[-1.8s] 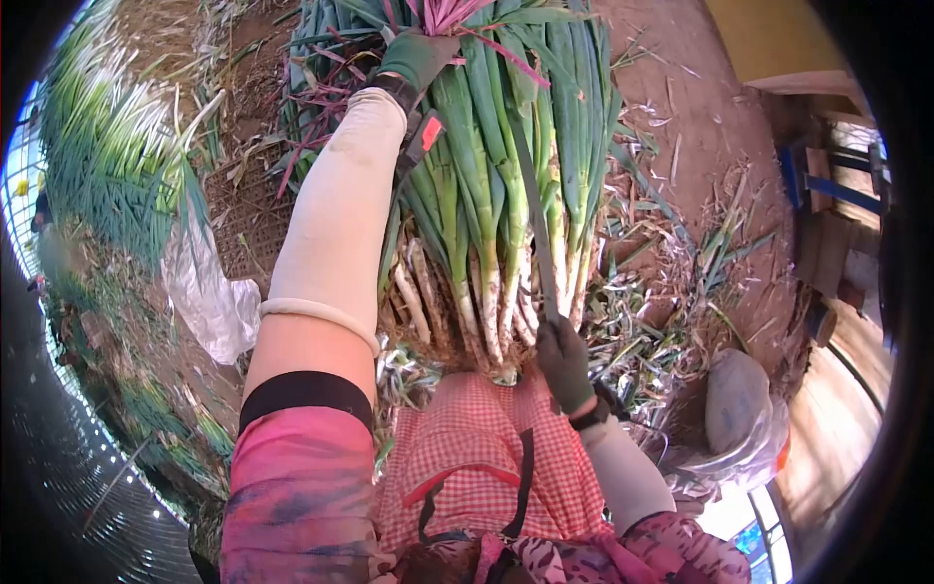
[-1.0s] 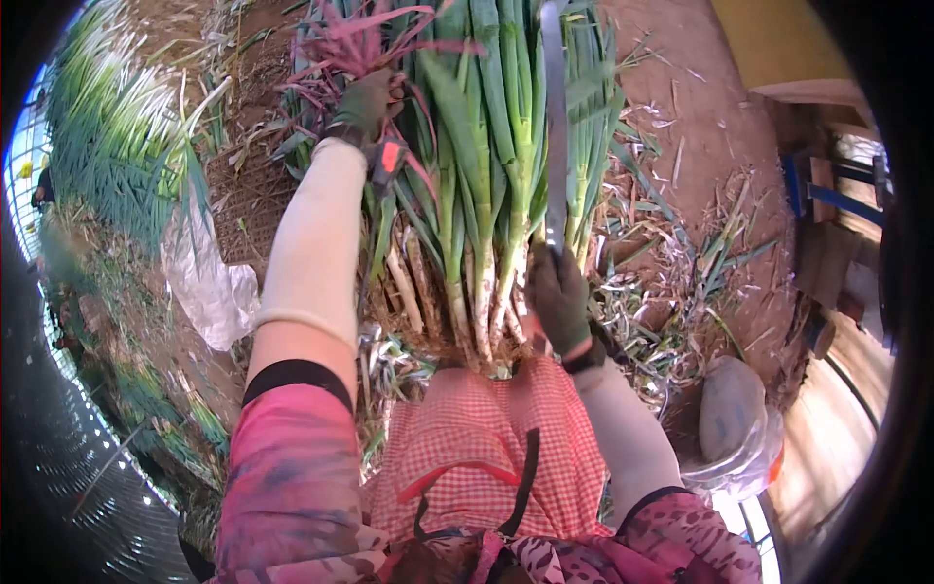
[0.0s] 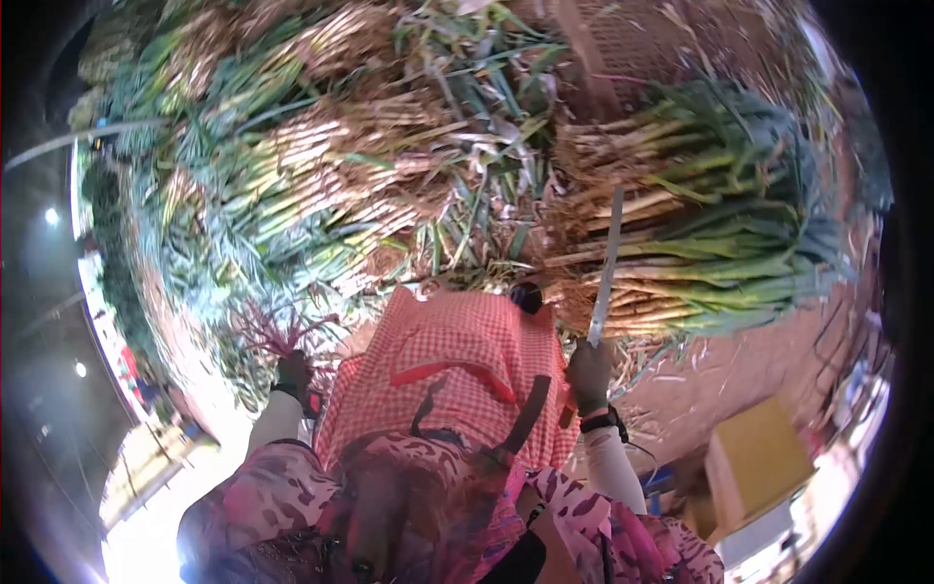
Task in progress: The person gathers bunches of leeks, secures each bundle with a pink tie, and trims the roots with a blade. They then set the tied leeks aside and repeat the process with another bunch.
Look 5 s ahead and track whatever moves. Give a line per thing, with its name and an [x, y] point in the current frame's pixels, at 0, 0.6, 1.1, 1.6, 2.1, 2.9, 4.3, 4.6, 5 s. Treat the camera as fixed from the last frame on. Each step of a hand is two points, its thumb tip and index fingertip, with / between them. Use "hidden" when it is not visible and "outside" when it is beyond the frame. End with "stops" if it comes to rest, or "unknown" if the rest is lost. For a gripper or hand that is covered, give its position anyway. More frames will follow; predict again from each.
long knife: [606, 277] [386, 221] [393, 183] [378, 199] [378, 220] [668, 281] [681, 121] [687, 126] [621, 136]
bunch of pink ties: [285, 339] [283, 318] [287, 265] [293, 259] [312, 274] [350, 246] [719, 31] [712, 14] [632, 48]
bundle of leeks: hidden [321, 250] [340, 250] [335, 246] [347, 264] [476, 276] [697, 61] [701, 56] [690, 54]
left hand: [303, 364]/[302, 361] [299, 325]/[297, 324] [305, 269]/[304, 267] [304, 259]/[306, 259] [319, 279]/[326, 280] [358, 284]/[364, 288] [708, 33]/[708, 31] [707, 19]/[705, 20] [623, 57]/[625, 54]
right hand: [579, 344]/[579, 353] [392, 284]/[395, 287] [382, 204]/[390, 198] [371, 213]/[373, 213] [378, 270]/[382, 273] [602, 354]/[598, 364] [640, 66]/[629, 63] [638, 75]/[628, 73] [588, 154]/[587, 154]

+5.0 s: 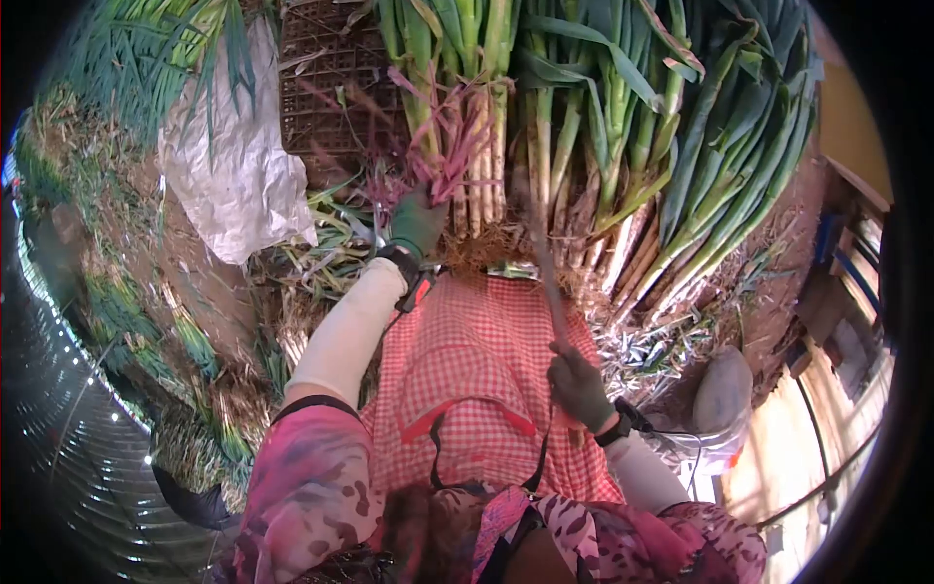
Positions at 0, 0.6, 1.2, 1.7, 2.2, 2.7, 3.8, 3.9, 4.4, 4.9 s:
long knife: [547, 277] [524, 254] [522, 288] [535, 281] [595, 138] [526, 21] [563, 297] [582, 313] [551, 335] [481, 396]
bunch of pink ties: [433, 168] [455, 163] [447, 163] [438, 175] [268, 129] outside [337, 295] [360, 367] [493, 463] [498, 467]
left hand: [447, 196]/[440, 179] [459, 199]/[457, 191] [458, 196]/[453, 187] [441, 221]/[433, 212] [282, 152]/[279, 159] outside [354, 335]/[348, 334] [386, 406]/[377, 403] [506, 474]/[507, 474] [510, 467]/[517, 468]
right hand: [553, 364]/[551, 350] [534, 339]/[535, 328] [540, 356]/[542, 356] [543, 355]/[540, 345] [589, 265]/[584, 250] [528, 79]/[530, 86] [598, 364]/[596, 363] [616, 370]/[613, 370] [589, 381]/[590, 380] [525, 418]/[526, 415]

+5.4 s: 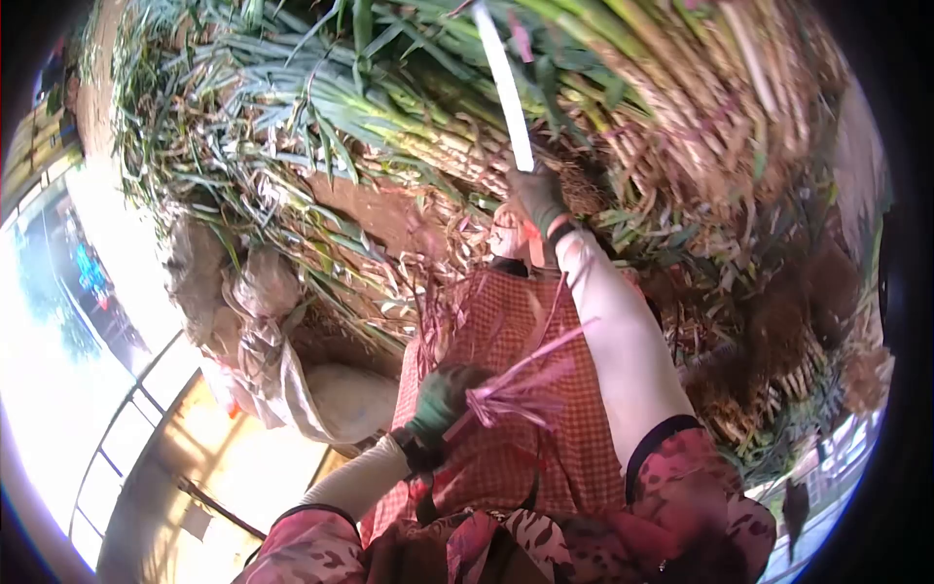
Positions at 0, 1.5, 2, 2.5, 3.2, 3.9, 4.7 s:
long knife: [506, 95] [528, 137] [752, 342] [739, 362] [802, 452] [775, 506] [755, 432]
bunch of pink ties: [496, 394] [500, 356] [509, 124] [519, 144] [764, 321] hidden [806, 413]
bundle of leeks: [416, 124] [403, 131] [607, 251] [643, 282] [767, 434] [848, 452] [787, 405]
left hand: [478, 390]/[484, 375] [475, 376]/[477, 364] [513, 160]/[509, 148] [530, 191]/[529, 187] [714, 403]/[706, 391] unknown
right hand: [509, 169]/[510, 171] [505, 208]/[514, 216] [667, 455]/[672, 449] [681, 463]/[684, 456] [760, 512]/[757, 510] [773, 519]/[770, 520] [775, 424]/[775, 419]

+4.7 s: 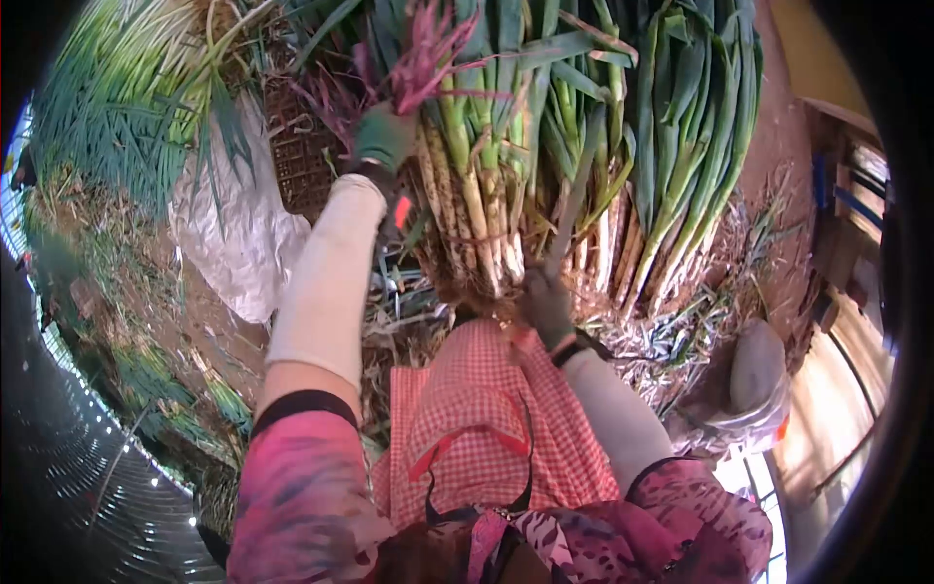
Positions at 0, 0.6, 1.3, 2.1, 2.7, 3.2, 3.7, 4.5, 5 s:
long knife: [569, 219] [538, 316] [596, 331] [619, 147] [511, 21] [603, 204] [560, 310] [451, 374] [402, 452]
bunch of pink ties: [416, 80] [498, 216] [450, 208] hidden outside [328, 11] [331, 350] [540, 487] [490, 520]
bundle of leeks: [474, 131] [461, 141] [466, 147] [446, 117] stops
left hand: [416, 110]/[410, 110] [485, 248]/[467, 226] [453, 236]/[445, 229] unknown
right hand: [530, 282]/[525, 277] [563, 392]/[557, 381] [602, 425]/[596, 410] [632, 278]/[619, 274] [508, 56]/[505, 64] [582, 300]/[576, 300] [576, 393]/[571, 395] [504, 397]/[508, 401] [448, 459]/[448, 455]

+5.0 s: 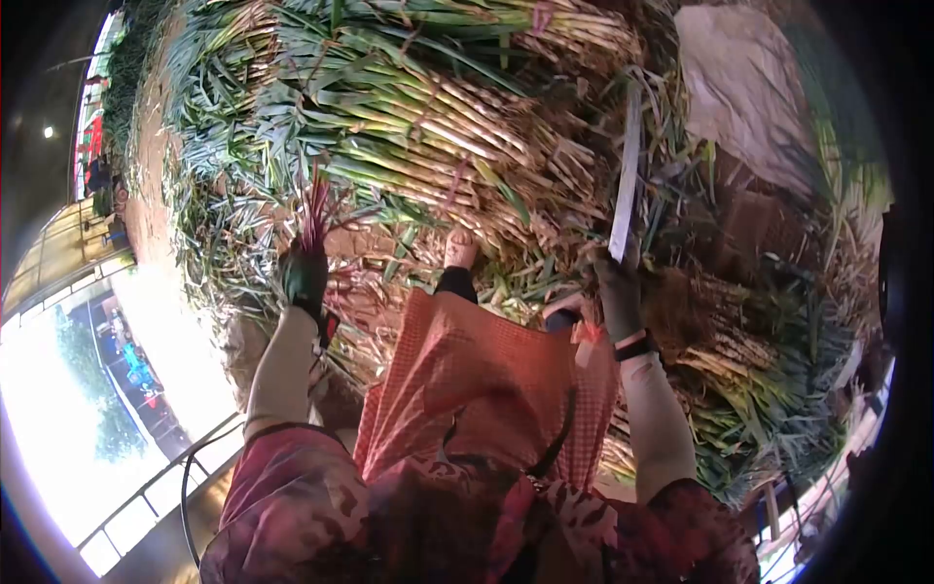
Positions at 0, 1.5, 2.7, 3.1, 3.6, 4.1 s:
long knife: [626, 182] [481, 140] hidden hidden [614, 467] [615, 468]
bunch of pink ties: [314, 219] [339, 103] [729, 537] [685, 462] [674, 448] [672, 452]
bundle of leeks: [401, 139] [404, 165] [703, 487] [691, 448] [687, 444] [681, 441]
left hand: [321, 238]/[308, 239] [339, 133]/[339, 126] [724, 534]/[730, 523] [683, 460]/[688, 449] [674, 444]/[682, 440] [670, 453]/[674, 443]
right hand: [600, 258]/[596, 252] [436, 202]/[435, 212] [659, 487]/[662, 478] [660, 446]/[663, 439] [576, 492]/[575, 483] [585, 485]/[584, 479]

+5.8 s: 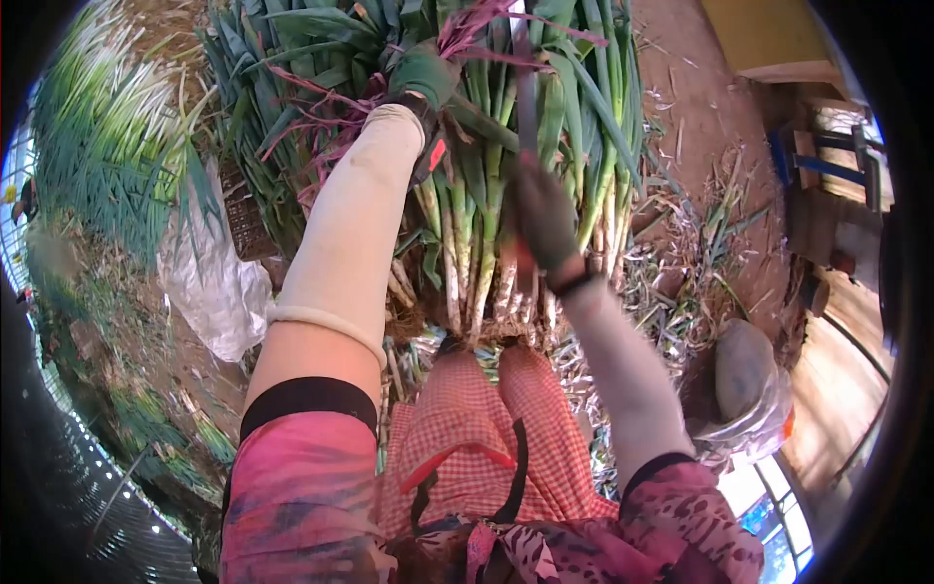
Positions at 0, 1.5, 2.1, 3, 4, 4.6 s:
long knife: [525, 102] [585, 289] [586, 303] [373, 466] [395, 460] [393, 432]
bunch of pink ties: [457, 36] [449, 287] [391, 462] [443, 534] [448, 529] [412, 525]
left hand: [443, 55]/[433, 52] [491, 310]/[489, 308] [398, 484]/[401, 487] [452, 527]/[456, 526] [456, 525]/[460, 522] [422, 523]/[408, 516]
right hand: [526, 184]/[520, 184] [525, 336]/[533, 314] [577, 380]/[570, 369] [410, 477]/[414, 472] [428, 467]/[430, 464] [452, 468]/[442, 462]

